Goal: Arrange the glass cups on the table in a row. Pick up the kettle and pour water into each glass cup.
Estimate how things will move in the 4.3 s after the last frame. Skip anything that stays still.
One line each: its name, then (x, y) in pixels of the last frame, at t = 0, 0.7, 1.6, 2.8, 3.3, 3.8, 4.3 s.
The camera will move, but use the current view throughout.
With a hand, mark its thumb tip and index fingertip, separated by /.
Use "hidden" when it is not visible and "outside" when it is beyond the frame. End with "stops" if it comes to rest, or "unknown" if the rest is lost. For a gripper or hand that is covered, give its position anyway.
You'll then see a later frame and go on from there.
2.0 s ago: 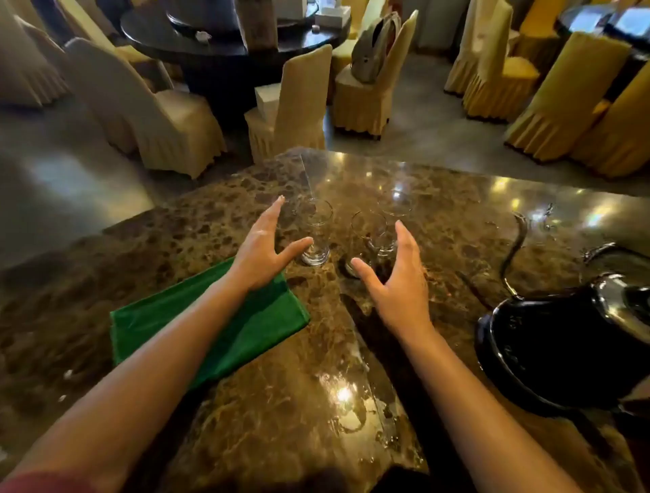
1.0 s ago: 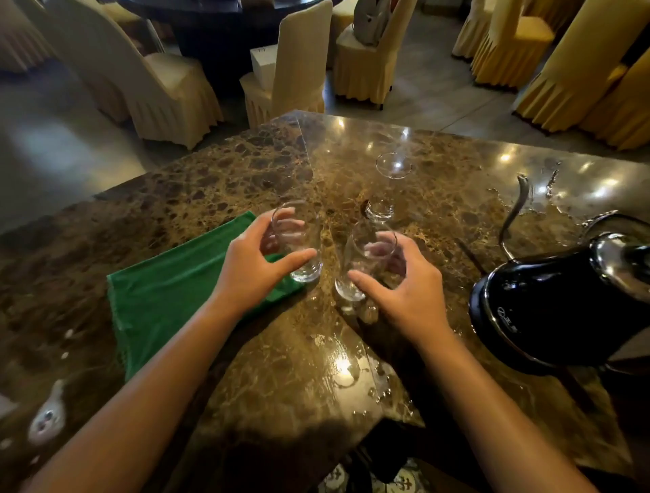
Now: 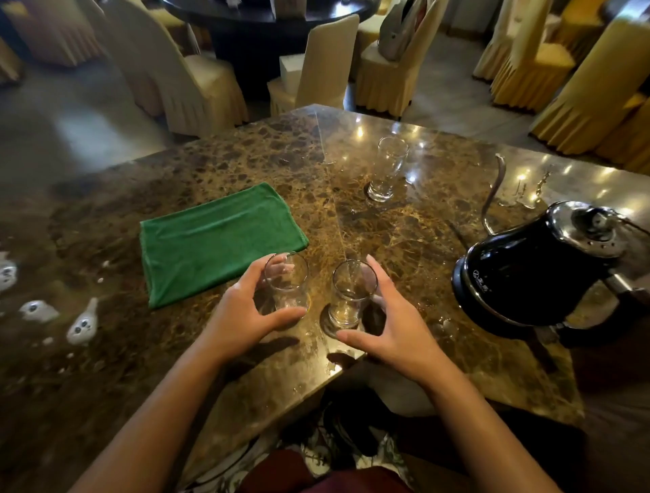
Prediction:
clear drinking glass: (387, 169) (387, 169) (379, 172) (342, 239) (347, 242) stops
left hand: (305, 314)/(285, 253) (329, 163)/(310, 128) (378, 162)/(383, 138) (330, 242)/(340, 209) (432, 172)/(445, 137) (607, 237)/(634, 168) (598, 246)/(599, 203)
right hand: (335, 332)/(365, 256) (405, 169)/(435, 151) (390, 166)/(401, 145) (350, 251)/(363, 208) (473, 234)/(500, 186) (616, 272)/outside (622, 281)/(615, 269)

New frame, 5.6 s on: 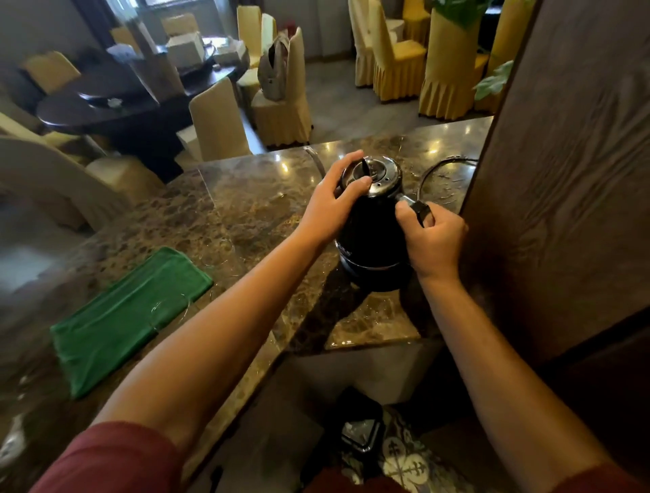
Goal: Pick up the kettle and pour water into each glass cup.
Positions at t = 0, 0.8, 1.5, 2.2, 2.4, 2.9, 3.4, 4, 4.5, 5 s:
clear drinking glass: (251, 314) (251, 314) (251, 314) (246, 305) (246, 303) (247, 302) (246, 301) stops
black gooseneck kettle: (372, 219) (276, 241) (285, 275) (340, 302) (346, 304) (343, 319) (335, 317) (330, 314) (332, 317) (339, 327)
left hand: (369, 179)/(363, 155) (248, 187)/(233, 147) (217, 286)/(197, 250) (264, 305)/(224, 286) (266, 304)/(235, 286) stops
right hand: (401, 198)/(422, 230) (309, 207)/(327, 237) (328, 247)/(356, 290) (371, 269)/(415, 302) (373, 267)/(424, 299) (355, 278)/(406, 310) (324, 272)/(380, 297) (308, 270)/(374, 288) (313, 273)/(376, 293) (341, 283)/(377, 314)

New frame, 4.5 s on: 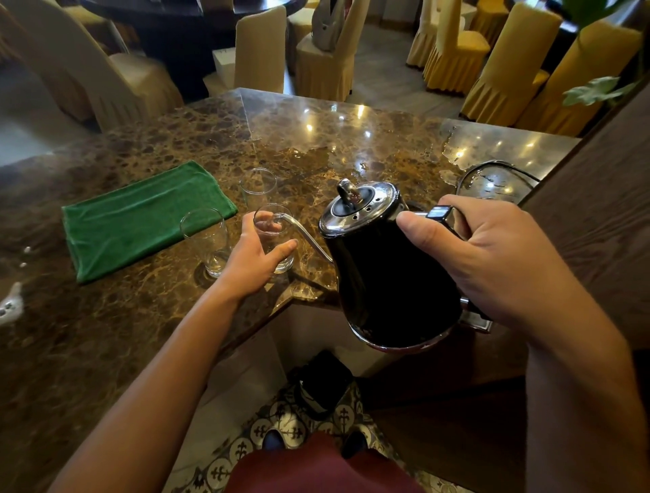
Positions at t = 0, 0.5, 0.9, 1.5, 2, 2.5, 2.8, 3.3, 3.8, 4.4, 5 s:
clear drinking glass: (275, 237) (275, 237) (275, 237) (274, 238) (275, 239) (284, 237) (310, 222) (323, 214) (318, 195) stops
black gooseneck kettle: (388, 268) (386, 282) (390, 272) (387, 273) (381, 292) (392, 292) (404, 293) (409, 296) (404, 288) (348, 286) (298, 274)
left hand: (293, 245)/(273, 219) (292, 246)/(272, 219) (296, 244)/(273, 220) (292, 245)/(272, 219) (292, 245)/(272, 219) (300, 244)/(278, 218) (327, 226)/(309, 200) (342, 217)/(316, 189) (304, 278)/(300, 261) (204, 271)/(160, 236) (229, 257)/(213, 219)
right hand: (405, 215)/(449, 256) (420, 236)/(436, 277) (399, 221)/(447, 261) (410, 223)/(446, 268) (432, 254)/(449, 298) (482, 275)/(450, 304) (491, 278)/(471, 313) (499, 286)/(468, 311) (492, 271)/(480, 311) (426, 252)/(431, 294) (351, 221)/(377, 273)

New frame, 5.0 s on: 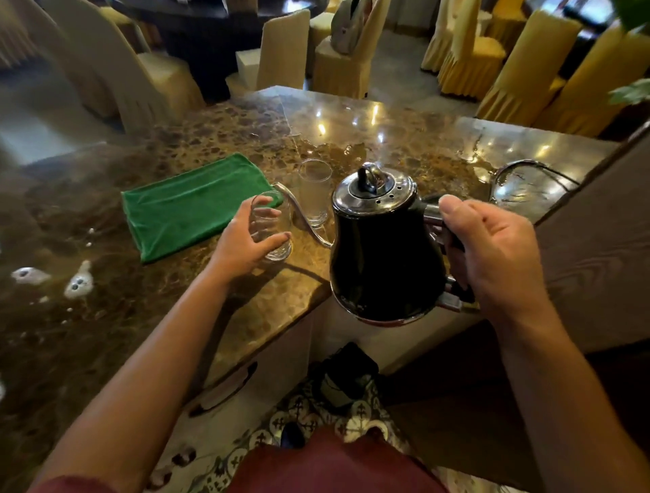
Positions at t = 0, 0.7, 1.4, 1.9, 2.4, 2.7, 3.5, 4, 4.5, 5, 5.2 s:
clear drinking glass: (271, 226) (269, 226) (271, 224) (271, 224) (270, 224) (271, 224) (271, 223) (270, 224) (274, 222) (334, 227) (359, 226)
black gooseneck kettle: (384, 248) (377, 249) (376, 239) (375, 242) (374, 249) (376, 254) (379, 256) (373, 251) (384, 259) (445, 263) (461, 272)
left hand: (288, 241)/(272, 205) (286, 241)/(274, 205) (289, 237)/(275, 205) (288, 238)/(276, 205) (285, 239)/(276, 205) (285, 238)/(275, 206) (283, 238)/(275, 205) (284, 239)/(275, 205) (289, 238)/(278, 202) (340, 243)/(329, 206) (363, 243)/(352, 205)
right hand: (445, 198)/(459, 249) (410, 181)/(448, 232) (379, 166)/(419, 220) (392, 174)/(441, 224) (399, 186)/(441, 236) (406, 190)/(447, 241) (406, 190)/(447, 242) (393, 186)/(435, 241) (454, 212)/(464, 264) (565, 258)/(534, 292) (576, 274)/(550, 305)

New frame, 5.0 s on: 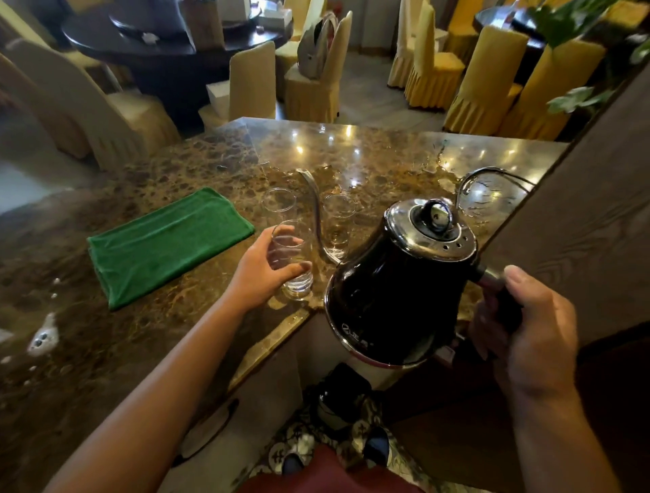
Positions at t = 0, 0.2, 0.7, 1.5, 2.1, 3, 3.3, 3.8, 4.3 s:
clear drinking glass: (292, 258) (318, 253) (326, 249) (318, 254) stops
clear drinking glass: (280, 208) (280, 208) (280, 208) (281, 220) (265, 255) (256, 265) stops
black gooseneck kettle: (401, 285) (418, 291) (423, 288) (384, 291) (379, 293) (365, 283) (362, 274) (354, 272) (352, 273)
left hand: (307, 270)/(294, 233) (332, 267)/(318, 230) (337, 267)/(317, 226) (298, 224)/(255, 196) (283, 265)/(265, 245) (274, 276)/(256, 252) stops
right hand: (507, 271)/(486, 306) (523, 284)/(502, 318) (521, 281)/(495, 311) (462, 270)/(460, 312) (452, 258)/(440, 299) (392, 216)/(429, 265) (373, 203)/(421, 252) (358, 210)/(401, 260) (355, 216)/(397, 265)

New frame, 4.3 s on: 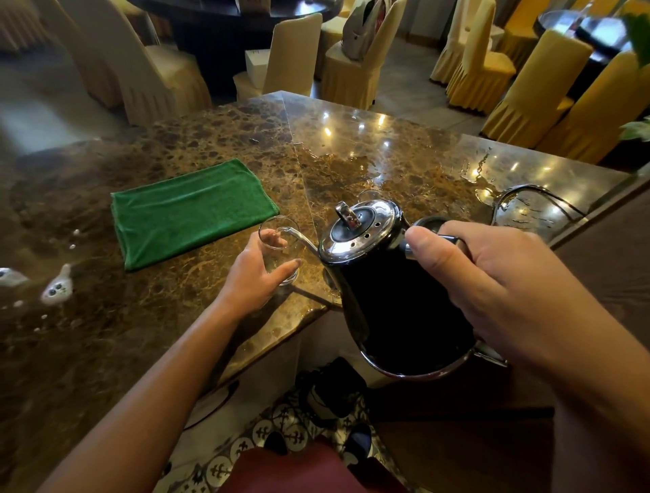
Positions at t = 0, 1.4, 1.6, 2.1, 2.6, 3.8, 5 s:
clear drinking glass: (280, 250) (280, 250) (281, 250) (281, 250) (283, 250) (297, 235) (304, 230)
black gooseneck kettle: (400, 290) (393, 308) (387, 313) (393, 312) (490, 271) (472, 206) (477, 206)
left hand: (298, 265)/(282, 240) (300, 263)/(282, 237) (301, 263)/(282, 237) (301, 264)/(281, 237) (302, 265)/(283, 238) (313, 250)/(294, 225) (319, 246)/(302, 221)
right hand: (419, 230)/(450, 289) (445, 258)/(463, 315) (454, 277)/(452, 327) (496, 305)/(471, 347) (615, 289)/(578, 327) (530, 196)/(519, 228) (539, 189)/(525, 225)

